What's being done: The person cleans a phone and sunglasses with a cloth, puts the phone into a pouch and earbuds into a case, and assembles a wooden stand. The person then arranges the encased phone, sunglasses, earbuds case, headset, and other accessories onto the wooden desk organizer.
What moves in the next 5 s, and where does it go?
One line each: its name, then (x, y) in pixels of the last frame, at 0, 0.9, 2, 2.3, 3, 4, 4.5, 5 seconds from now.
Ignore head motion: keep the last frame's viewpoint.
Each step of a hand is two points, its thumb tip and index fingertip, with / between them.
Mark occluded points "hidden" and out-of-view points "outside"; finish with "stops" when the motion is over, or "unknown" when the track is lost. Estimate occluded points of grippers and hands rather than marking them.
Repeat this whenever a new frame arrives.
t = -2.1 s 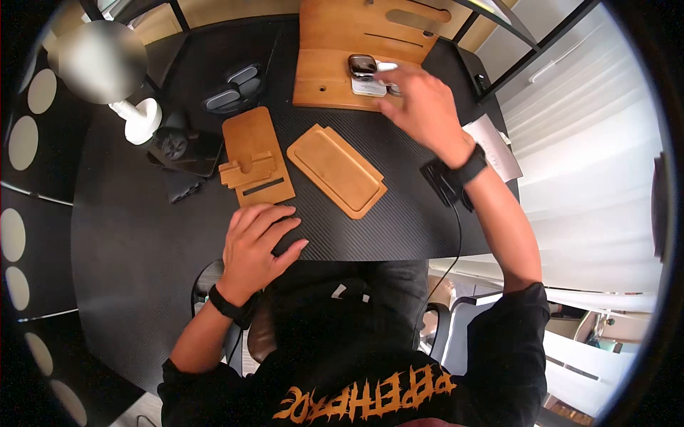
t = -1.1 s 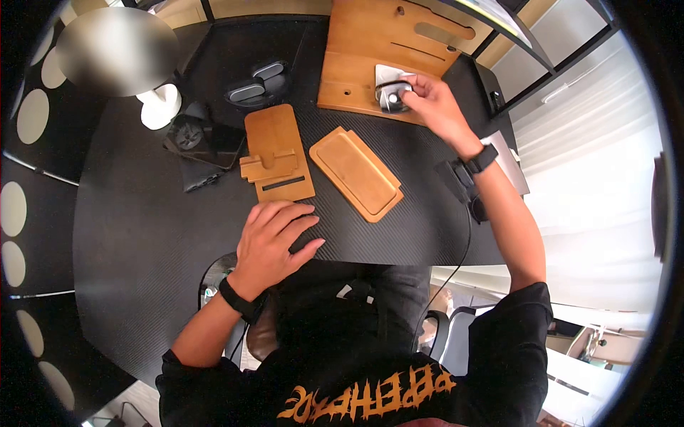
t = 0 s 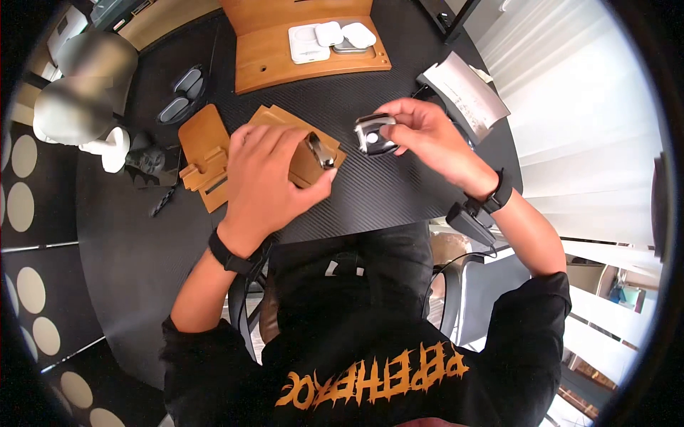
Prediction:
small black and silver shaver: (375, 135) (383, 108) stops
small metal clipper: (320, 151) (341, 120) stops
rounded white earbuds case: (359, 35) (359, 35) (375, 31) (406, 114) (418, 151) stops
white flip-lid earbuds case: (328, 33) (328, 33) (328, 33) (325, 34) (322, 45) (371, 170) (371, 181) (365, 193)
left hand: (325, 175)/(307, 136) (344, 143)/(326, 102) (331, 77)/(317, 43) (326, 53)/(321, 22) (329, 62)/(314, 33) (351, 158)/(358, 137) (359, 185)/(368, 150) (350, 212)/(353, 170)
right hand: (381, 130)/(372, 120) (374, 54)/(371, 24) (373, 47)/(376, 22) (412, 136)/(409, 90) (411, 170)/(427, 128) (382, 181)/(368, 174) (377, 186)/(363, 186) (375, 187)/(357, 191)

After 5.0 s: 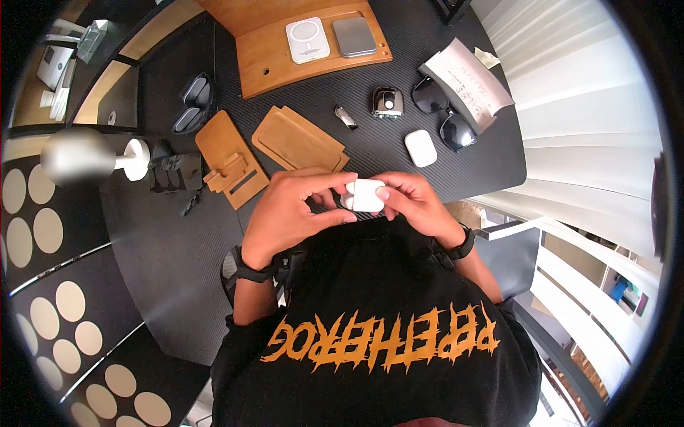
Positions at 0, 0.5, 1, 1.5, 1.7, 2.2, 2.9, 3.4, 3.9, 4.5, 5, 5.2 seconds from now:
white flip-lid earbuds case: (367, 195) (369, 196) (372, 178) (380, 163) (380, 161) (378, 167) (351, 85) (341, 86) stops
white earbud: hidden (347, 189) (347, 170) (339, 158) (353, 166) (315, 103) (310, 83) stops
white earbud: hidden (345, 200) (344, 178) (336, 167) (348, 177) (313, 112) (314, 106) stops
silver tin lid: (354, 36) (354, 36) (354, 36) (354, 36) (354, 36) (354, 36) (354, 36) (354, 36) (353, 35) (321, 60) (278, 157) (286, 114)
silver tin base: hidden hidden hidden hidden hidden hidden hidden hidden hidden (306, 68) (256, 164) (235, 156)
left hand: (352, 215)/(354, 179) (342, 213)/(347, 186) (347, 188)/(346, 170) (335, 174)/(330, 159) (348, 182)/(343, 166) (315, 120)/(304, 114) (290, 133)/(277, 116) (284, 154)/(271, 137) (286, 163)/(277, 150) (284, 165)/(292, 150) (254, 179)/(284, 177) (235, 172)/(244, 166)
right hand: (376, 190)/(361, 190) (377, 189)/(360, 190) (383, 172)/(365, 176) (386, 169)/(384, 158) (390, 167)/(394, 154) (390, 172)/(393, 163) (360, 78)/(368, 76) (357, 84)/(367, 84) (353, 46)/(354, 5) (328, 100)/(305, 41) (295, 193)/(253, 129) (293, 160)/(268, 90)

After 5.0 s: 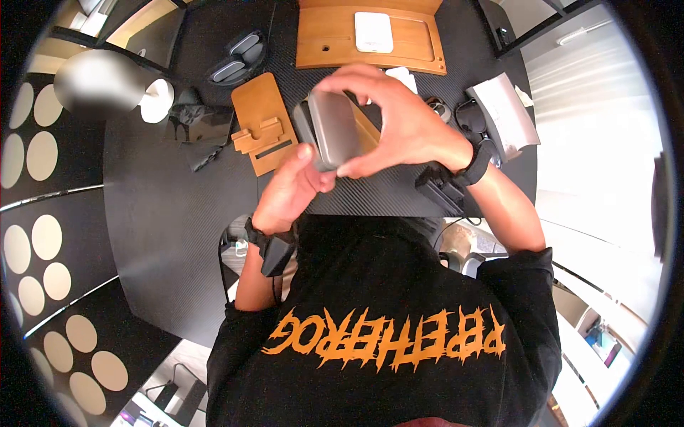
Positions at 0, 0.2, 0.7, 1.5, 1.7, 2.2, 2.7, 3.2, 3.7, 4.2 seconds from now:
silver tin lid: (337, 128) (355, 90) (342, 120) (318, 106) (318, 106) (318, 106) (318, 106) (330, 117) (328, 108) (324, 99)
silver tin base: (308, 130) (283, 118) (263, 96) (269, 88) stops
white magnetic power bank: (373, 32) (373, 32) (373, 32) (372, 30) (374, 32) (414, 92) (410, 182) (412, 156) stops
wooden tray shelf: (364, 130) (364, 130) (364, 130) (364, 130) (364, 130) (364, 130) (364, 130) (347, 150) (351, 155) (348, 158)
left hand: (303, 144)/(330, 152) (282, 132)/(289, 130) (280, 111)/(261, 90) (255, 130)/(234, 114) (288, 150)/(273, 134) (343, 173)/(337, 150) (353, 183)/(341, 162) (356, 196)/(336, 186) (351, 168)/(335, 133) (355, 162)/(324, 126)
right hand: (350, 167)/(325, 93) (355, 134)/(347, 61) (347, 149)/(336, 89) (370, 53)/(371, 4) (371, 53)/(368, 9) (427, 126)/(404, 58) (418, 210)/(410, 158) (417, 192)/(417, 158) (377, 223)/(372, 200) (374, 220)/(367, 204)

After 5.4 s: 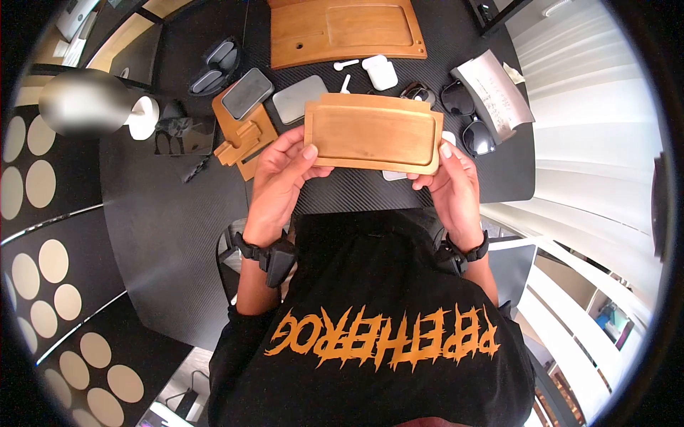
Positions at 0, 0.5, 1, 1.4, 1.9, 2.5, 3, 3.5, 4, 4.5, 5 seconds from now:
wooden tray shelf: (373, 135) (370, 123) (411, 88) (410, 27) outside outside outside outside outside stops
left hand: (312, 148)/(317, 126) (315, 148)/(319, 130) (323, 156)/(325, 140) (308, 156)/(311, 141) (283, 164)/(288, 152) (283, 162)/(290, 149) (281, 161)/(287, 149) (281, 161)/(285, 150) (268, 159)/(271, 149) (262, 159)/(228, 139) (279, 147)/(241, 119)
right hand: (446, 145)/(418, 140) (433, 149)/(416, 139) (467, 128)/(451, 115) (474, 68)/(462, 60) (426, 16)/(418, 16) (420, 11)/(408, 14) (419, 10)/(407, 14) (420, 4)/(407, 9) (421, 6)/(411, 12) (423, 12)/(417, 19) (426, 20)/(420, 25)

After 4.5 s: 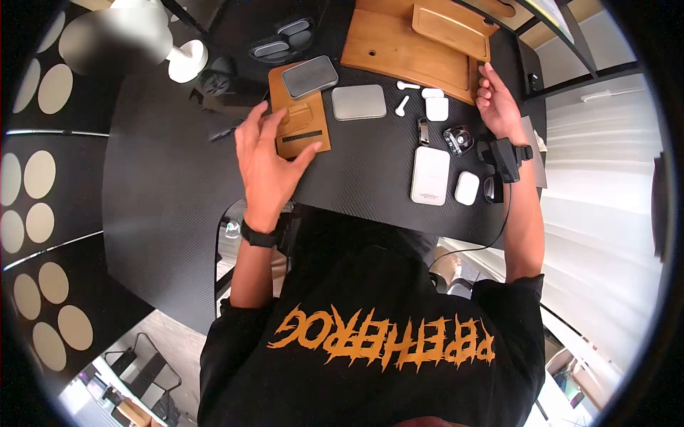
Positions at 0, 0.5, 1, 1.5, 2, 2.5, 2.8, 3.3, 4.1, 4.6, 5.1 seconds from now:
silver tin base: (310, 77) (312, 74) (322, 88) (318, 84) (317, 75) stops
slotted wooden board: (298, 110) (300, 105) (298, 118) (295, 136) (295, 143) stops
small notched wooden ledge: (293, 120) (293, 120) (293, 125) (294, 130) (294, 135) (294, 131) (301, 138) (309, 173) (295, 179) stops
left hand: (311, 143)/(286, 112) (328, 138)/(302, 98) (315, 154)/(305, 109) (309, 172)/(304, 107) (308, 145)/(283, 125) (286, 150)/(274, 125) (287, 167)/(294, 144) (285, 169)/(298, 152) (272, 179)/(277, 171) (272, 175)/(280, 171) (277, 177)/(279, 170)
right hand: (488, 66)/(479, 69) (490, 75)/(482, 76) (471, 78)/(464, 77) (455, 87)/(446, 86) (461, 96)/(450, 94) (460, 96)/(450, 93) (459, 97)/(449, 94) (460, 96)/(449, 95) (460, 101)/(448, 99) stops

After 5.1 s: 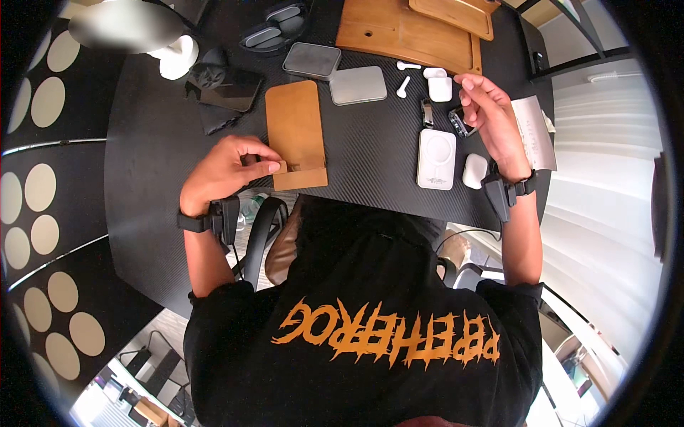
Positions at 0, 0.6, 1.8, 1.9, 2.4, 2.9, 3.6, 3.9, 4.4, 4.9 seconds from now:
slotted wooden board: (296, 133) (284, 121) outside outside outside outside stops
small notched wooden ledge: (298, 168) (298, 171) (378, 20) (379, 18) (377, 17) (378, 21) (389, 18) stops
black sunglasses: hidden hidden (501, 151) (501, 151) (501, 151) (501, 151) (501, 151) (494, 148) (509, 153) (472, 166)
left hand: (276, 168)/(278, 161) (271, 179)/(273, 167) (358, 15)/(356, 9) (359, 14)/(357, 9) (359, 15)/(358, 10) (363, 18)/(364, 13) (368, 44)/(373, 25) (358, 92)/(363, 77) (408, 133)/(416, 115) (455, 156)/(461, 135)
right hand: (467, 82)/(454, 81) (466, 84)/(453, 83) (531, 203)/(525, 207) (530, 203)/(525, 206) (529, 203)/(524, 203) (524, 200)/(520, 203) (512, 185)/(523, 182) (509, 181)/(512, 181) (530, 183)/(527, 182) (511, 184)/(513, 179)

